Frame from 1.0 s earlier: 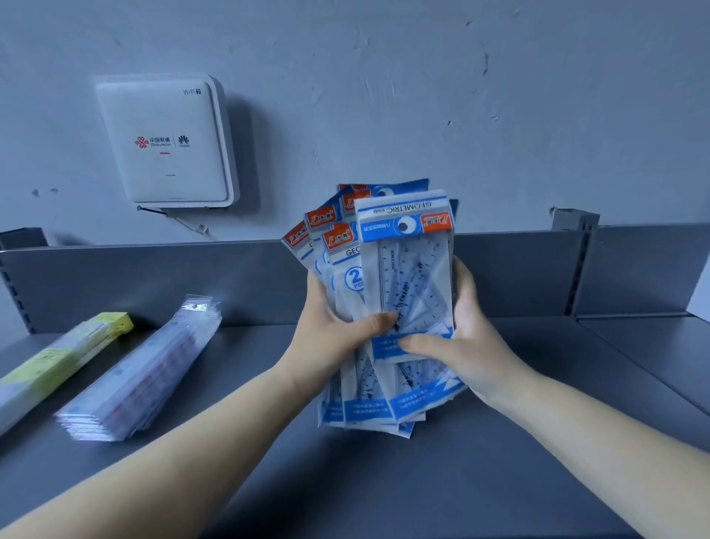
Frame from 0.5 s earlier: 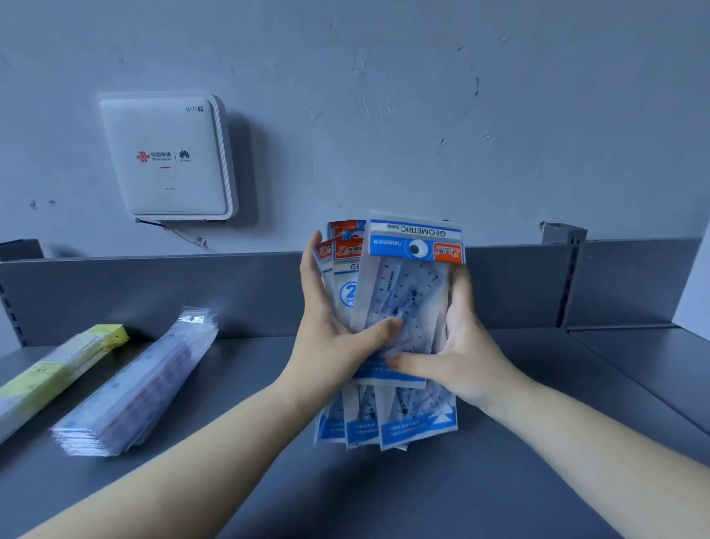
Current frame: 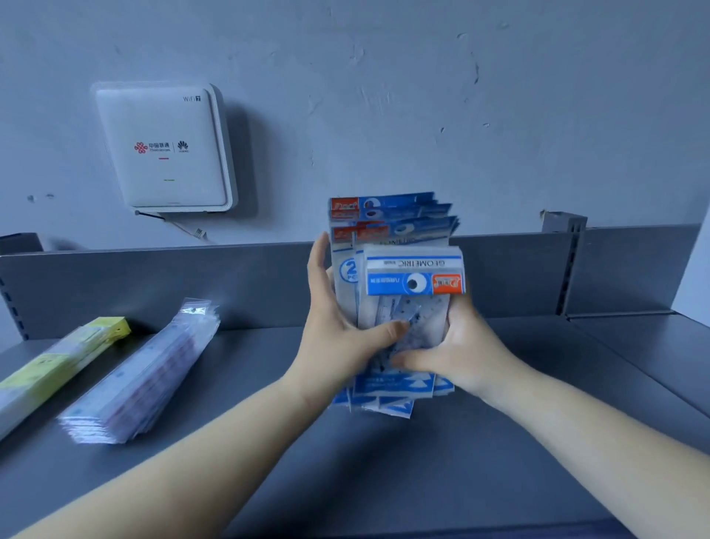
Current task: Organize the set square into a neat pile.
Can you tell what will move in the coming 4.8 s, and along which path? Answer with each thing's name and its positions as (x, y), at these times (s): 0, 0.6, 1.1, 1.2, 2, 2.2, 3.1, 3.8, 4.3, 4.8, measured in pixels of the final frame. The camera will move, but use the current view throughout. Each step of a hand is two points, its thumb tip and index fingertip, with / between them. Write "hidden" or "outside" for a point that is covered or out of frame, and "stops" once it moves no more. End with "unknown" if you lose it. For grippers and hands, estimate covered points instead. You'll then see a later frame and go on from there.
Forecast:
stack of packaged set squares with blue labels: (393, 302) (381, 324) (350, 317) (347, 319) (375, 349) (376, 353) (400, 349) (402, 333) (391, 318) (388, 300)
left hand: (405, 330)/(341, 241) (385, 358)/(342, 271) (358, 351)/(343, 287) (353, 344)/(338, 287) (341, 313)/(349, 335) (337, 318)/(346, 346) (364, 322)/(363, 349) (406, 330)/(411, 325) (401, 307)/(375, 267) (395, 308)/(359, 243)
right hand: (394, 365)/(410, 278) (390, 376)/(389, 302) (353, 364)/(361, 289) (350, 359)/(357, 288) (379, 336)/(372, 341) (402, 321)/(394, 343) (395, 347)/(392, 348) (398, 337)/(392, 324) (390, 336)/(399, 269) (387, 295)/(402, 247)

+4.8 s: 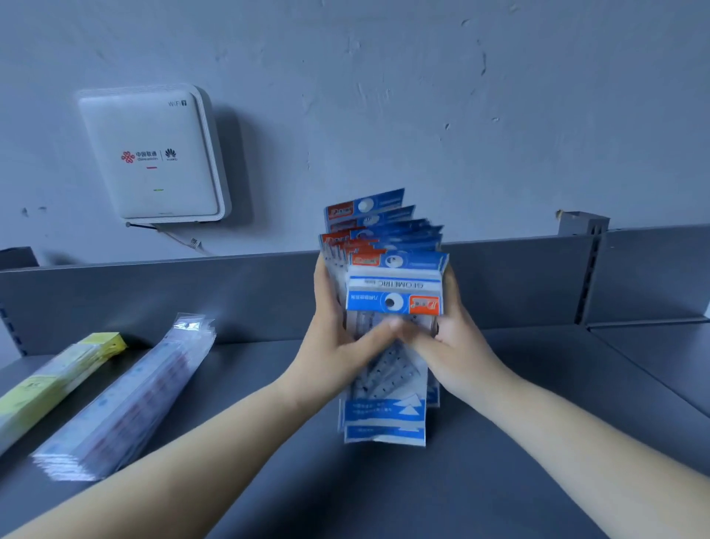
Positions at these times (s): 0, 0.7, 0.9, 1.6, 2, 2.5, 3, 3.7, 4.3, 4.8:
stack of packaged set squares with blue labels: (386, 320) (382, 316) (391, 335) (389, 328) (396, 329) (394, 330) (394, 330) (392, 370) (394, 362) (392, 357)
left hand: (394, 329)/(355, 257) (404, 343)/(362, 279) (402, 355)/(362, 279) (394, 348)/(347, 274) (400, 356)/(356, 281) (397, 368)/(351, 294) (397, 366)/(363, 292) (375, 337)/(380, 332) (368, 331)/(360, 310) (369, 332)/(388, 323)
right hand: (385, 316)/(402, 261) (391, 364)/(426, 271) (397, 386)/(407, 297) (383, 370)/(431, 272) (397, 371)/(411, 276) (392, 379)/(420, 287) (383, 376)/(402, 296) (381, 343)/(386, 314) (407, 332)/(410, 307) (393, 343)/(379, 325)

